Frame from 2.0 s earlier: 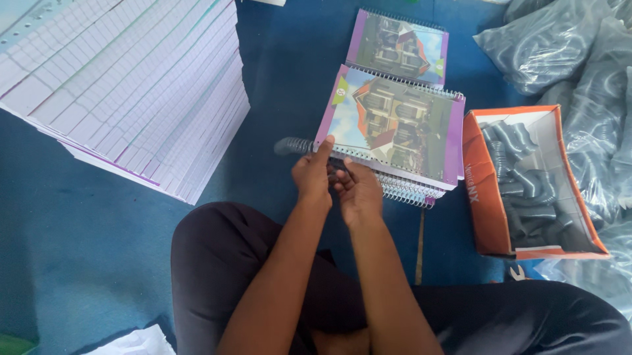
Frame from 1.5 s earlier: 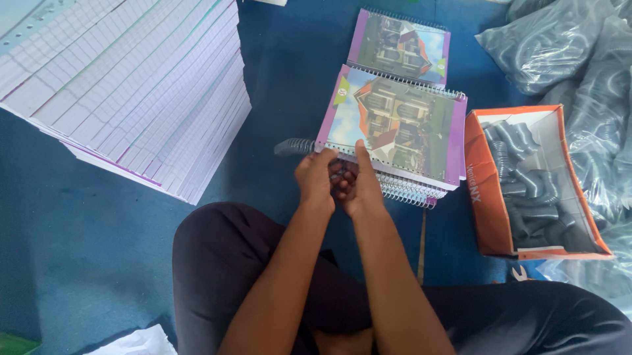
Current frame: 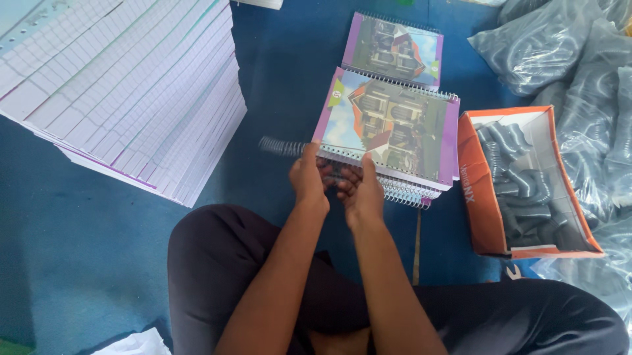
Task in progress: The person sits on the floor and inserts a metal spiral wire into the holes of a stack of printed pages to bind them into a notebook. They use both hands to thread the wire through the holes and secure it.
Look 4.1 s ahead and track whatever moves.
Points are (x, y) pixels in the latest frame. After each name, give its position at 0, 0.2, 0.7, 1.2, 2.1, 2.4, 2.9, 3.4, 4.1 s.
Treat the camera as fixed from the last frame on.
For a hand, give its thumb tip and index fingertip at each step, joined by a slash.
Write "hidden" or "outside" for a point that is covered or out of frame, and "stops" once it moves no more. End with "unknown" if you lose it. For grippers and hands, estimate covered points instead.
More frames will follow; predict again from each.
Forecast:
left hand: (315, 143)/(321, 154) (317, 150)/(319, 149) (325, 140)/(319, 157) (324, 153)/(321, 151) (327, 151)/(320, 152) (328, 144)/(323, 156) (321, 149)/(319, 154) (320, 140)/(322, 159) (325, 145)/(318, 156)
right hand: (371, 157)/(352, 168) (373, 153)/(350, 169) (356, 162)/(353, 163) (361, 158)/(355, 164) (370, 152)/(353, 174) (352, 161)/(357, 162) (359, 149)/(350, 169) (351, 160)/(355, 161) (369, 161)/(357, 165)

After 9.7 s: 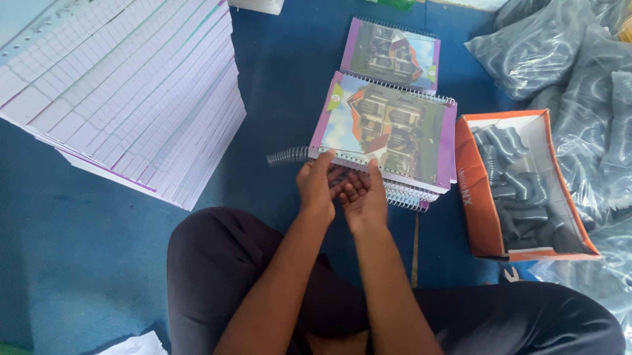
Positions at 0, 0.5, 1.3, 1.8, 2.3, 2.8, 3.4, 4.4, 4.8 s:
left hand: (329, 151)/(328, 160) (329, 158)/(328, 159) (329, 154)/(330, 155) (330, 149)/(329, 156) (332, 157)/(331, 156) (357, 171)/(347, 163) (370, 168)/(359, 168) (317, 153)/(318, 155) (327, 144)/(323, 161)
right hand: (376, 162)/(357, 172) (373, 162)/(361, 169) (375, 158)/(359, 169) (370, 166)/(359, 169) (372, 163)/(361, 170) (385, 165)/(369, 170) (384, 166)/(373, 169) (374, 165)/(364, 175) (358, 177)/(365, 165)

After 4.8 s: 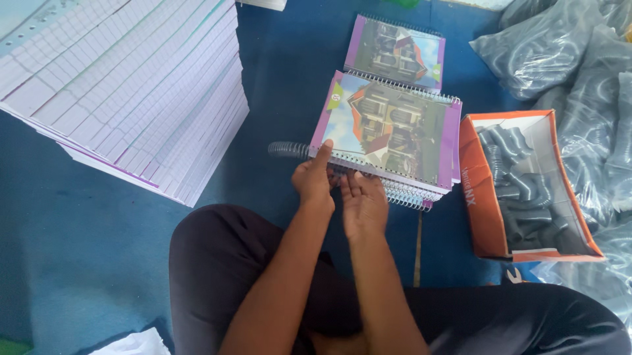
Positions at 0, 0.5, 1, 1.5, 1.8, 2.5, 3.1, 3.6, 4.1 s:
left hand: (329, 142)/(325, 159) (318, 151)/(323, 152) (327, 148)/(324, 156) (337, 156)/(333, 157) (339, 151)/(334, 161) (319, 145)/(324, 153) (320, 150)/(321, 151) (323, 141)/(320, 154) (338, 148)/(332, 150)
right hand: (360, 175)/(367, 163) (368, 161)/(364, 169) (360, 167)/(359, 161) (363, 159)/(358, 169) (369, 158)/(359, 169) (381, 167)/(366, 175) (385, 166)/(373, 169) (385, 163)/(374, 170) (386, 160)/(371, 173)

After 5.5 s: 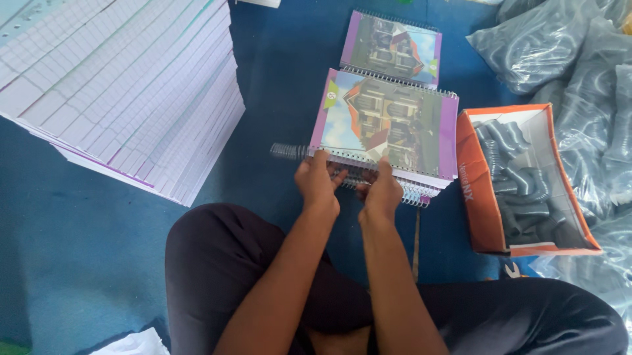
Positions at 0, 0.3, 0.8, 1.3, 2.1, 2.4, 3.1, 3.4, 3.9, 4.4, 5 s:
left hand: (324, 151)/(326, 149) (332, 146)/(325, 155) (326, 143)/(334, 153) (339, 146)/(330, 157) (331, 153)/(329, 160) (334, 141)/(327, 160) (330, 144)/(325, 159) (329, 141)/(328, 161) (333, 148)/(332, 148) (338, 143)/(331, 159) (341, 147)/(332, 162)
right hand: (386, 156)/(370, 167) (390, 158)/(365, 172) (371, 162)/(373, 162) (369, 159)/(363, 161) (365, 153)/(358, 168) (366, 158)/(363, 162) (383, 159)/(366, 171) (390, 161)/(366, 171) (390, 152)/(376, 173) (385, 158)/(376, 165) (390, 154)/(370, 165)

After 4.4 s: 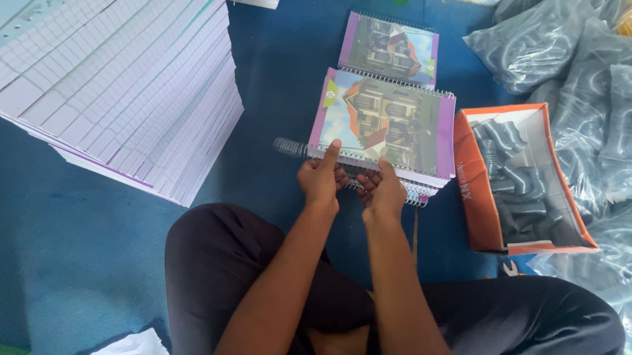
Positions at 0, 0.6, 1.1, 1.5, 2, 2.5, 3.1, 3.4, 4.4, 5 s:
left hand: (338, 142)/(331, 159) (340, 147)/(331, 162) (325, 147)/(325, 156) (322, 153)/(324, 151) (333, 143)/(327, 159) (343, 154)/(333, 162) (342, 148)/(332, 164) (339, 147)/(332, 159) (331, 144)/(323, 153) (325, 142)/(325, 150)
right hand: (384, 158)/(375, 165) (389, 154)/(369, 165) (374, 160)/(372, 165) (377, 148)/(368, 167) (365, 165)/(365, 163) (369, 151)/(362, 169) (394, 163)/(368, 170) (392, 163)/(378, 167) (387, 163)/(373, 167) (387, 160)/(370, 165)

